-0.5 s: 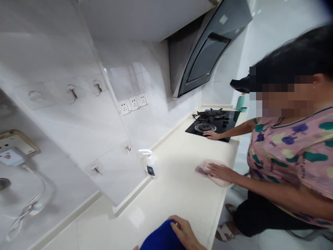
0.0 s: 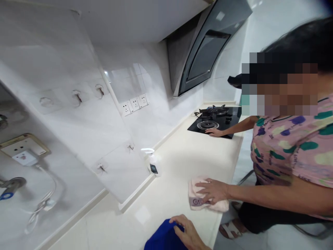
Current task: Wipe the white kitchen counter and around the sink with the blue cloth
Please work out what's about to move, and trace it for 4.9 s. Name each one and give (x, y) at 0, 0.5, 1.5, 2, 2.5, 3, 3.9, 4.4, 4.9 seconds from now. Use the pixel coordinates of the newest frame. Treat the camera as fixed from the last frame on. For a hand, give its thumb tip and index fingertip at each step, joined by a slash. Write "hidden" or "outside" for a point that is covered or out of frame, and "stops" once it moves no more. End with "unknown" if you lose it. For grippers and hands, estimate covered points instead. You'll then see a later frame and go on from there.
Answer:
blue cloth: (166, 238) outside outside outside outside (146, 218) (148, 218) (143, 207) (164, 243)
right hand: (176, 228)/(170, 224) (179, 223)/(175, 222) (176, 225)/(175, 223) (175, 232)/(174, 229) (176, 222)/(173, 220) (168, 191)/(165, 189) (166, 190)/(158, 186) (170, 208)/(158, 197) outside/(186, 249)

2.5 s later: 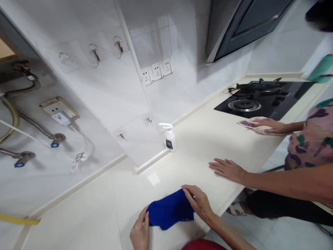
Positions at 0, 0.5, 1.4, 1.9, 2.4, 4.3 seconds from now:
blue cloth: (170, 209) (159, 182) (160, 181) (156, 173) (171, 201) (169, 206)
left hand: (147, 214)/(146, 207) (127, 187)/(124, 183) (134, 183)/(133, 177) (131, 193)/(134, 188) unknown
right hand: (185, 190)/(182, 188) (183, 164)/(180, 162) (180, 163)/(172, 158) (182, 178)/(171, 167) (200, 221)/(190, 210) (196, 204)/(190, 204)

